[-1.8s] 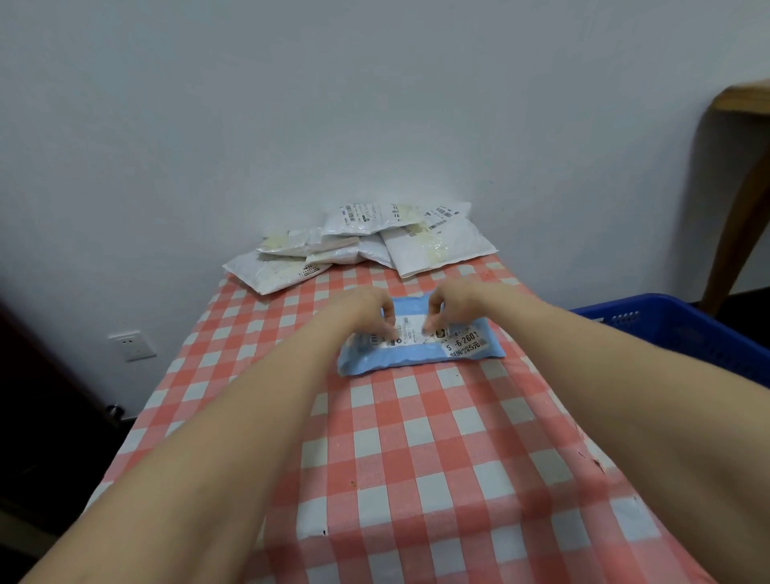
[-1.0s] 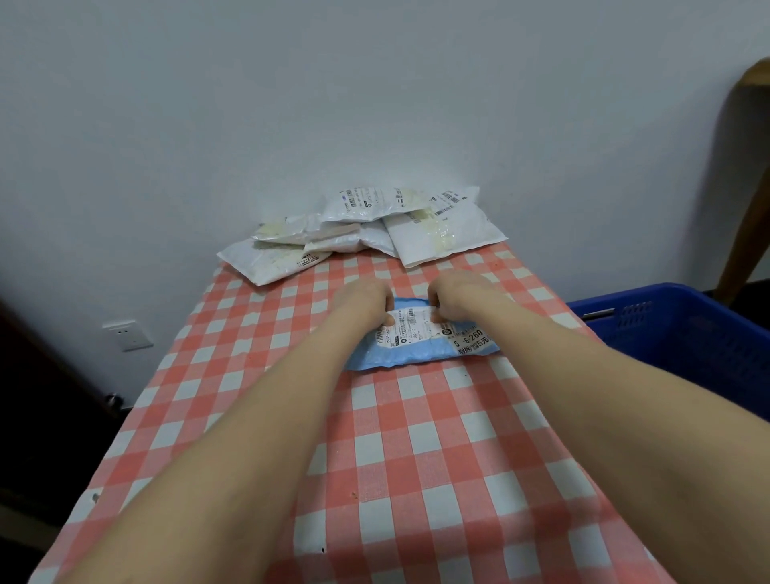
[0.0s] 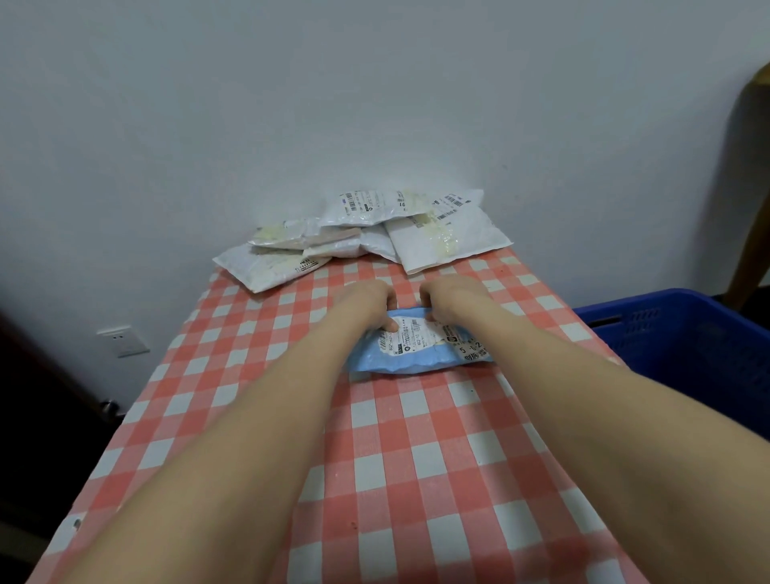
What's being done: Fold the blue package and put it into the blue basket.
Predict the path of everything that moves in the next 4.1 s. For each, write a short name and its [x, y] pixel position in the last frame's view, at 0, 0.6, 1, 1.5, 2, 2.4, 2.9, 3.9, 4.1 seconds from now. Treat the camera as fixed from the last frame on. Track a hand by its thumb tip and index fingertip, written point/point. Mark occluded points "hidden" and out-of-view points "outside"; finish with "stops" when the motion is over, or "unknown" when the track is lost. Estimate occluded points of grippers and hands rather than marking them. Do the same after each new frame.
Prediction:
left hand: [394, 325]/[390, 302] [380, 310]/[381, 300] [391, 383]/[390, 348] [389, 372]/[384, 358] [392, 365]/[384, 332] [390, 355]/[387, 343] [386, 350]/[388, 313] [395, 323]/[396, 299] [395, 325]/[395, 300]
right hand: [434, 311]/[428, 305] [436, 314]/[434, 300] [433, 373]/[429, 337] [447, 337]/[439, 331] [427, 357]/[429, 328] [434, 341]/[430, 328] [424, 346]/[436, 318] [426, 323]/[429, 302] [427, 326]/[432, 305]

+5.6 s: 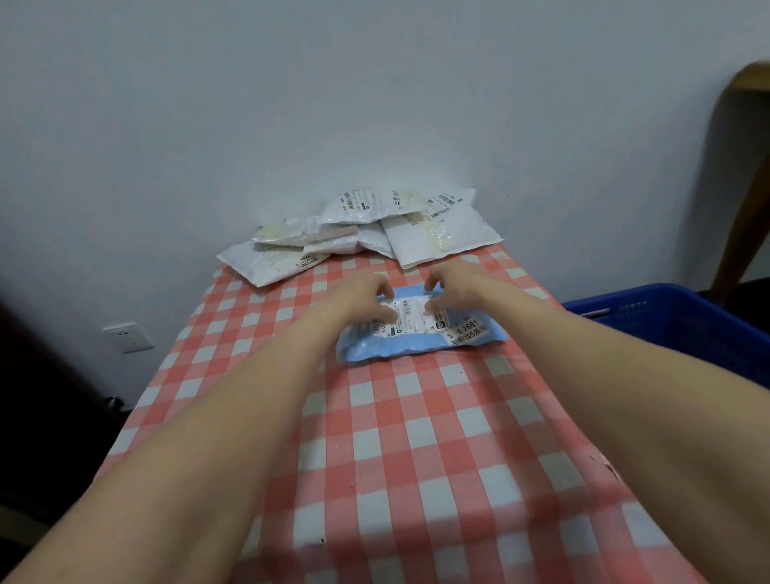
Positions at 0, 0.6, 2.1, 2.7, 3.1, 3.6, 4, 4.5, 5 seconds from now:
left hand: [395, 318]/[390, 295] [398, 331]/[392, 311] [383, 299]/[375, 274] [402, 315]/[399, 290] [403, 314]/[399, 291] [399, 312]/[398, 291] [390, 284]/[389, 258] [402, 313]/[399, 289] [406, 313]/[398, 289]
right hand: [424, 310]/[426, 290] [437, 332]/[436, 314] [418, 305]/[424, 277] [409, 315]/[414, 290] [411, 314]/[415, 289] [407, 314]/[413, 289] [426, 283]/[430, 253] [413, 313]/[413, 289] [412, 313]/[414, 289]

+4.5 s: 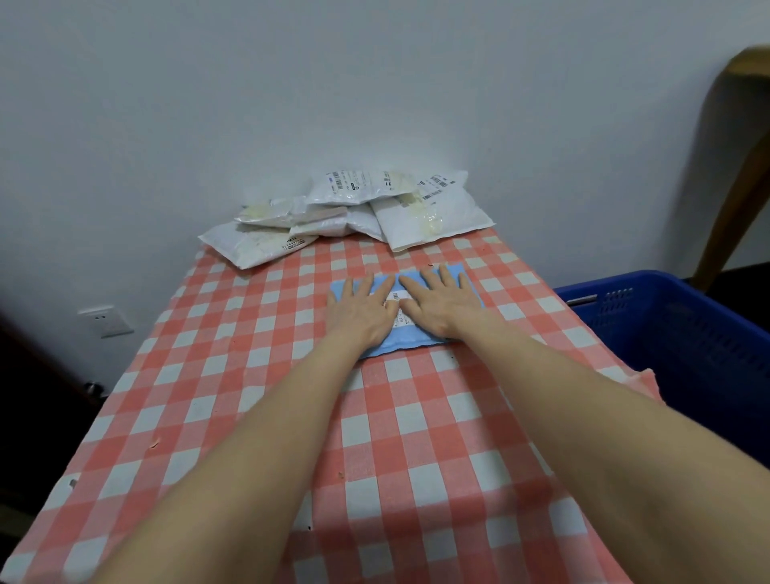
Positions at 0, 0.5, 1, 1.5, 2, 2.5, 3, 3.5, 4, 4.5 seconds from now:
light blue mailer package: [403, 308] [401, 311] [402, 311] [403, 311] [403, 310] [402, 311] [405, 308] [413, 312] [430, 298] [543, 287]
left hand: [391, 297]/[388, 272] [396, 297]/[388, 272] [390, 295]/[388, 272] [385, 276]/[380, 252] [390, 298]/[387, 274] [392, 298]/[387, 274] [391, 298]/[388, 274] [369, 286]/[348, 274] [377, 265]/[350, 259] [478, 238]/[454, 253]
right hand: [402, 297]/[403, 272] [401, 297]/[403, 272] [401, 298]/[403, 272] [410, 274]/[409, 251] [405, 296]/[405, 273] [404, 297]/[405, 273] [407, 296]/[405, 274] [471, 289]/[485, 287] [487, 277]/[484, 282] [592, 270]/[573, 275]

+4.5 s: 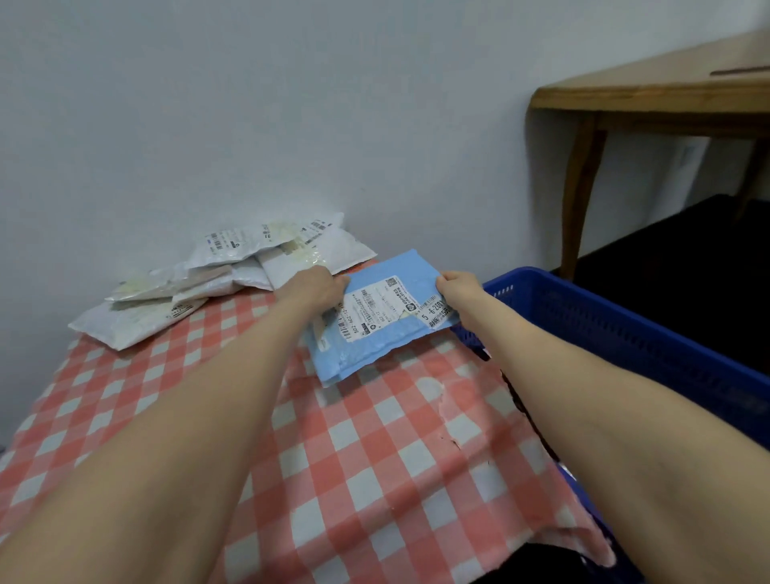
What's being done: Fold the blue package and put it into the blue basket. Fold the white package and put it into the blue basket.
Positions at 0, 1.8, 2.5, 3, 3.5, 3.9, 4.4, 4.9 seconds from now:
light blue mailer package: [380, 312] hidden hidden [580, 492] hidden hidden hidden hidden
small white mailer package: [243, 242] [243, 242] [243, 242] [243, 242] [243, 242] [243, 242] [237, 240] [227, 232]

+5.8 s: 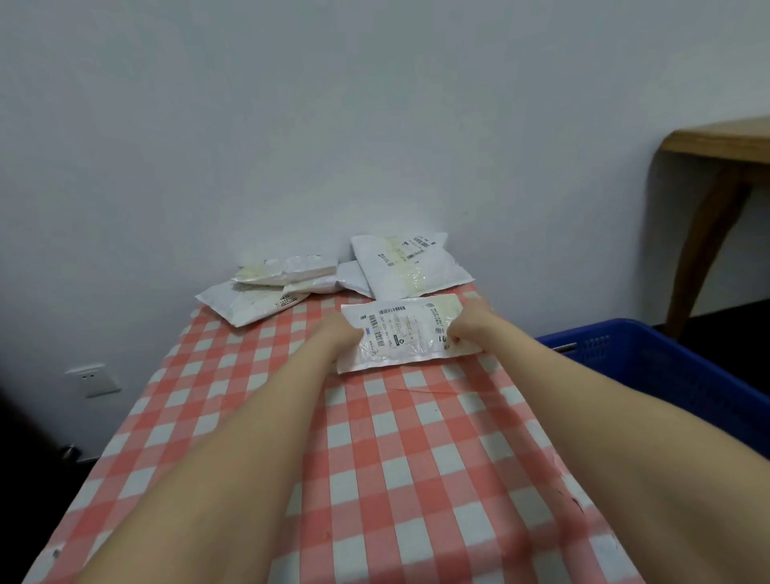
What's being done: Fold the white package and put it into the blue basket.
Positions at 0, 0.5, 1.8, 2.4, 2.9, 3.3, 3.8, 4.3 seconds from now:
small white mailer package: [403, 331] [401, 330] [405, 351] stops
left hand: [358, 331]/[346, 330] [384, 346]/[381, 316] [386, 352]/[384, 325] [382, 337]/[390, 329] [385, 319]/[387, 310] [392, 344]/[388, 324] [393, 330]/[387, 323] [387, 362]/[387, 334]
right hand: [455, 337]/[460, 326] [420, 348]/[419, 316] [413, 356]/[412, 327] [428, 344]/[417, 340] [418, 319]/[417, 304] [414, 339]/[410, 320] [422, 331]/[413, 321] [418, 363]/[416, 332]

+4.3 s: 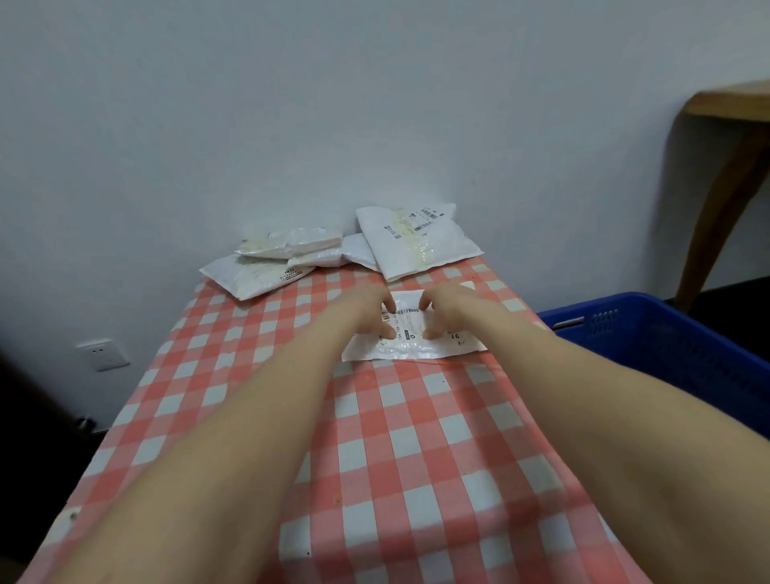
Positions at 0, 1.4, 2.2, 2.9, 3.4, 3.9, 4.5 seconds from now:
left hand: [394, 334]/[393, 307] [386, 346]/[384, 326] [348, 286]/[371, 278] [392, 311]/[395, 289] [392, 314]/[394, 293] [393, 315]/[393, 293] [345, 303]/[336, 281]
right hand: [425, 336]/[423, 305] [429, 350]/[432, 339] [416, 287]/[414, 272] [401, 314]/[406, 290] [400, 318]/[405, 293] [399, 318]/[404, 295] [452, 297]/[455, 274]

